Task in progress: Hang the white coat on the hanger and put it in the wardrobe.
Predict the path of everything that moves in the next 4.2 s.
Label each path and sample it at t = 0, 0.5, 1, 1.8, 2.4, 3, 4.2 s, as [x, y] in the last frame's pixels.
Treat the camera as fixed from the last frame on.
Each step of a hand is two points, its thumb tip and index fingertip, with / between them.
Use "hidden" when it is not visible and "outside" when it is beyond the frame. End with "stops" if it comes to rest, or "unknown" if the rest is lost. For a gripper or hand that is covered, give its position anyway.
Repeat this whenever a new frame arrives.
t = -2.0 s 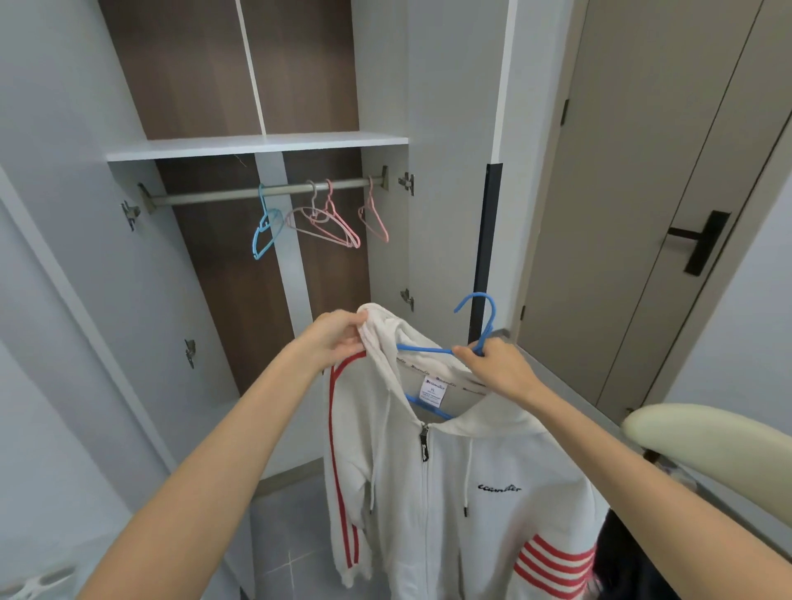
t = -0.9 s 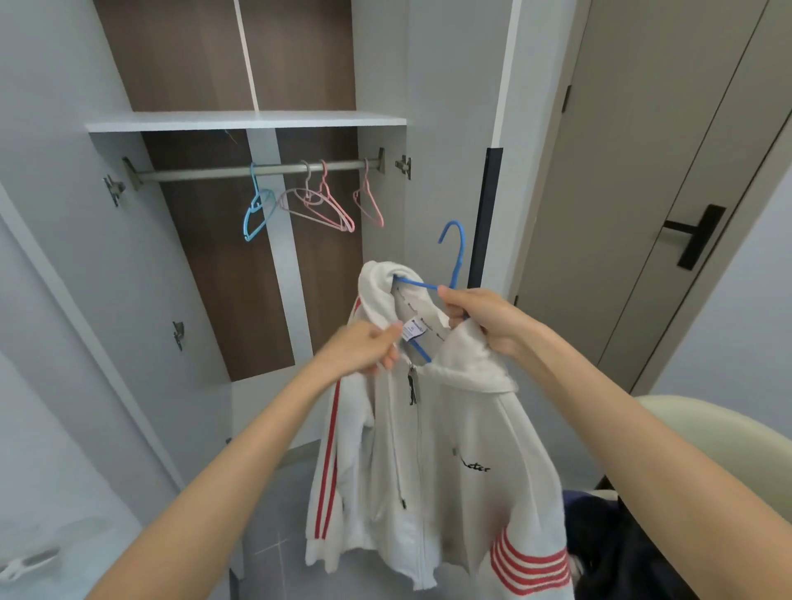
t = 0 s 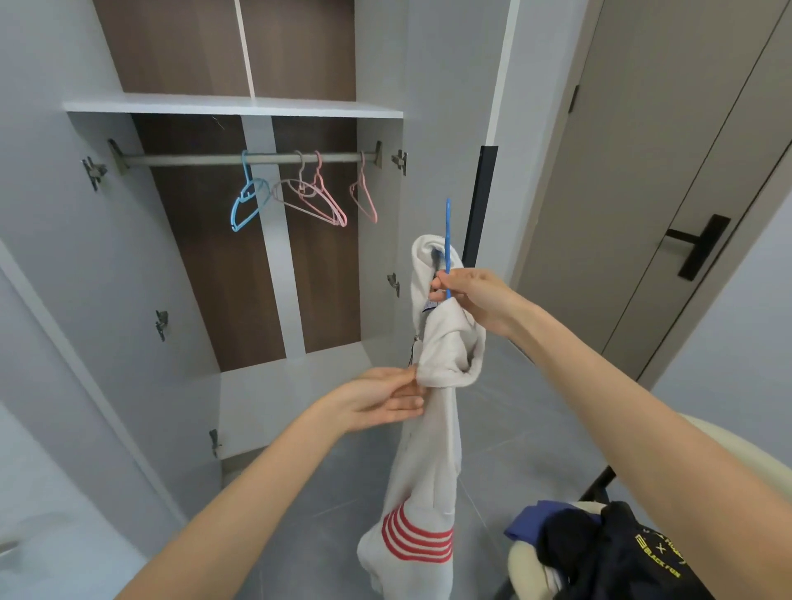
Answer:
white hooded jacket with red stripes: [427, 439] [421, 394] [354, 340] [306, 280] [231, 267] [172, 248] [199, 262]
thin dark blue hanger: [447, 282] [410, 268] [358, 238] [262, 208] [204, 193] [156, 179] [174, 186]
left hand: [422, 372]/[426, 380] [339, 285]/[330, 277] [315, 243]/[319, 241] [231, 226]/[235, 212] [173, 209]/[170, 202] [148, 182]/[156, 193] [205, 241]/[196, 233]
right hand: [437, 276]/[434, 286] [410, 280]/[406, 283] [360, 243]/[358, 246] [266, 217]/[266, 214] [195, 198]/[191, 202] [154, 177]/[147, 183] [232, 227]/[219, 222]

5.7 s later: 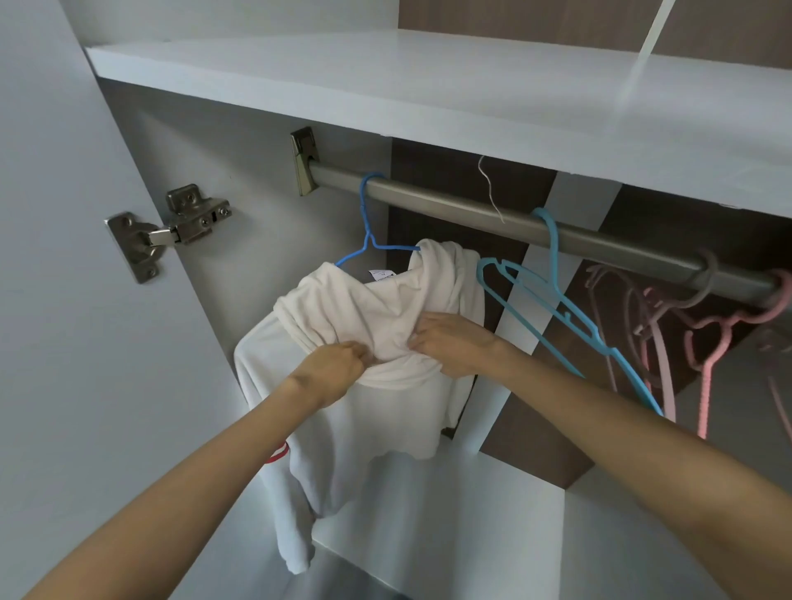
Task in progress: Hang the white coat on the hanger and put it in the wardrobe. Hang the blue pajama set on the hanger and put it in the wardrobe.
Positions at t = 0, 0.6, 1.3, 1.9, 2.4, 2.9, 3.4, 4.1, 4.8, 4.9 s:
white hooded jacket with red stripes: [365, 408] [358, 401] [357, 390] [373, 370] [368, 378] [348, 406] [359, 412] stops
left hand: [340, 362]/[371, 348] [379, 361]/[359, 351] [325, 344]/[295, 317] [351, 334]/[346, 324] [349, 341]/[340, 333] [301, 390]/[290, 362] outside unknown
right hand: [437, 355]/[421, 349] [444, 334]/[441, 333] [401, 298]/[397, 273] [402, 288]/[393, 262] [408, 315]/[394, 293] [371, 377]/[365, 350] outside unknown

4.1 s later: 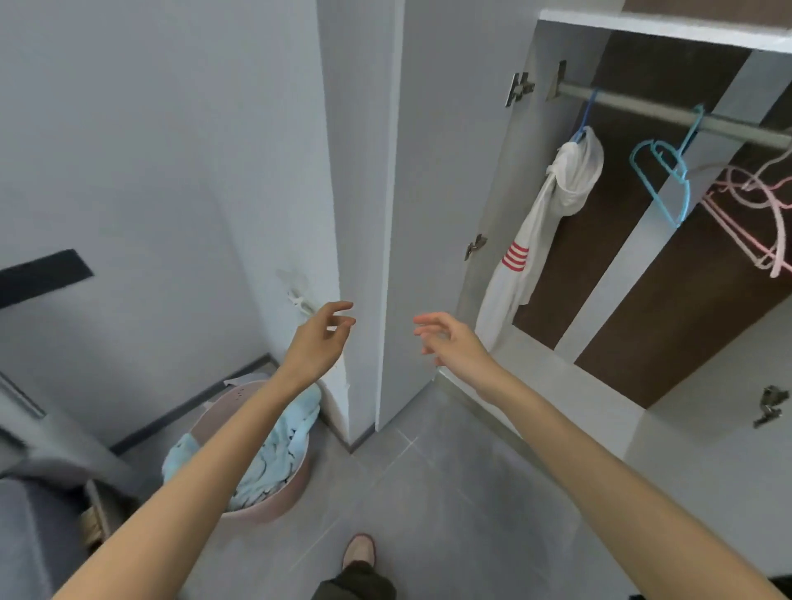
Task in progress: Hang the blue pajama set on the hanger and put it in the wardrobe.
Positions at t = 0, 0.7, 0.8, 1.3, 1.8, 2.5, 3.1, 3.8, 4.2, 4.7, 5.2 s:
light blue penguin pajama top: [278, 439] [278, 439] [278, 439] [278, 439] [285, 427] [230, 404] [119, 320] [150, 374] [217, 425] [316, 464] [409, 468]
left hand: [346, 318]/[353, 303] [145, 372]/[156, 360] [145, 369]/[156, 359] [189, 371]/[195, 361] [228, 399]/[232, 390] [191, 369]/[199, 354] [133, 319]/[131, 287] [174, 238]/[178, 245] [274, 219]/[259, 229] [353, 287]/[382, 264] [422, 293]/[429, 270]
right hand: [425, 333]/[413, 322] [241, 378]/[240, 368] [241, 379]/[242, 365] [264, 380]/[274, 365] [288, 400]/[294, 379] [240, 361]/[239, 352] [123, 204]/[99, 190] [251, 224]/[268, 185] [210, 377]/[261, 333] [458, 264]/[468, 271] [516, 281]/[528, 249]

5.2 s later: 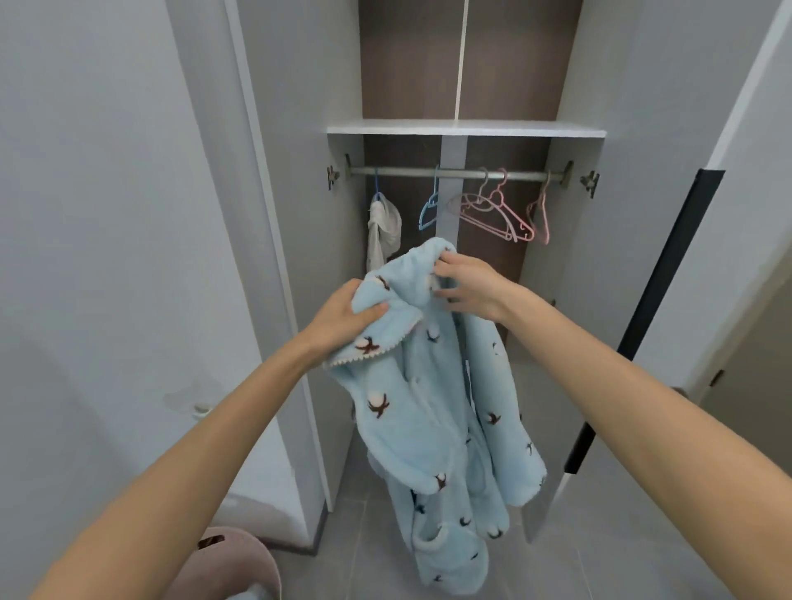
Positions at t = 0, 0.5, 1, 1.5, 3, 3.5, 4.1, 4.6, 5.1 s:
light blue penguin pajama top: [433, 408] [384, 443] [378, 412] [413, 363] [408, 254] [405, 240] [420, 253] [444, 282] [471, 325]
light blue plastic hanger: [429, 208] [429, 208] [429, 208] [429, 208] [430, 198] [438, 203] [468, 202] [507, 215] [541, 254]
left hand: [388, 300]/[380, 289] [425, 299]/[420, 315] [360, 288]/[351, 286] [380, 352]/[362, 336] [396, 210]/[394, 213] [397, 210]/[396, 208] [414, 209]/[412, 210] [432, 228]/[429, 230] [455, 257]/[450, 259]
right hand: [431, 273]/[423, 257] [448, 324]/[439, 332] [417, 272]/[417, 267] [481, 242]/[478, 238] [426, 202]/[433, 194] [438, 203]/[449, 189] [468, 192]/[469, 187] [507, 205]/[502, 209] [545, 247]/[544, 252]

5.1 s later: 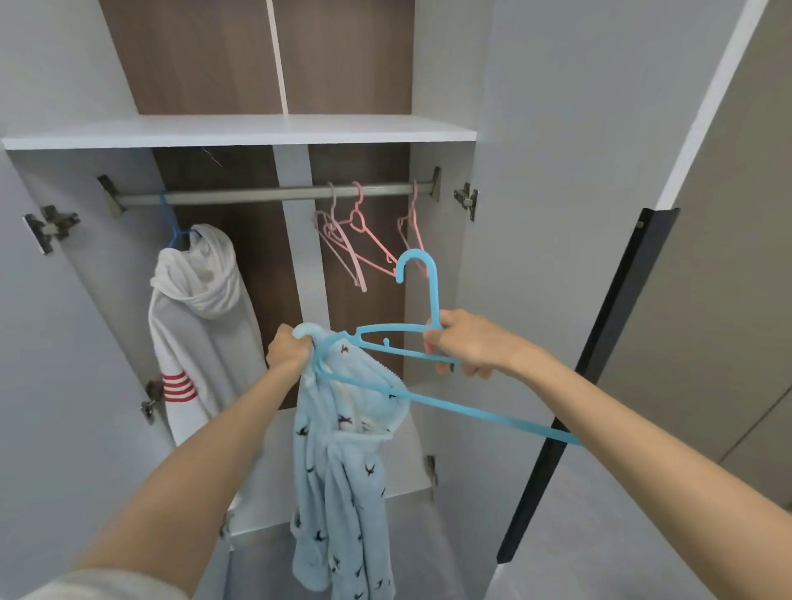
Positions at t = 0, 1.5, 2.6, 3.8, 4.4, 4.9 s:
light blue penguin pajama top: [344, 452] [314, 407] [327, 384] [297, 406] [314, 410] [305, 433]
light blue plastic hanger: [427, 355] [417, 361] [429, 298] [319, 296] [339, 272] [327, 300]
left hand: [304, 337]/[297, 338] [308, 256]/[304, 255] [370, 259]/[364, 254] [258, 293]/[267, 291] [294, 298]/[303, 290] [278, 299]/[285, 304]
right hand: [431, 335]/[430, 344] [422, 321]/[417, 339] [427, 283]/[431, 289] [430, 345]/[424, 338] [349, 288]/[373, 247] [343, 305]/[361, 314]

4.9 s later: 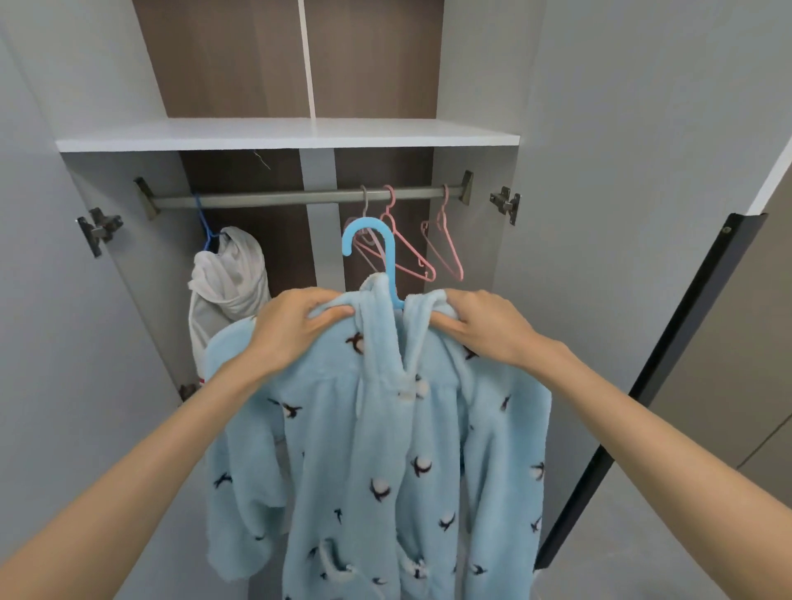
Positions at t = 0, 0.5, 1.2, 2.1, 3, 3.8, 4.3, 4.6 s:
light blue penguin pajama top: [384, 439] [405, 436] [444, 403] [443, 458] [387, 423] [397, 454] [405, 483] [424, 475]
light blue plastic hanger: [396, 304] [423, 331] [470, 310] [443, 338] [400, 315] [393, 334] [430, 373] [437, 364]
left hand: [353, 303]/[355, 308] [326, 275]/[330, 296] [330, 277]/[326, 254] [428, 311]/[417, 322] [372, 293]/[378, 310] [359, 306]/[365, 323] [414, 345]/[415, 356] [378, 312]/[357, 331]
right hand: [419, 309]/[430, 318] [445, 331]/[450, 336] [506, 304]/[522, 325] [478, 330]/[497, 341] [524, 357]/[522, 346] [504, 316]/[488, 318] [441, 365]/[452, 360] [446, 347]/[453, 351]

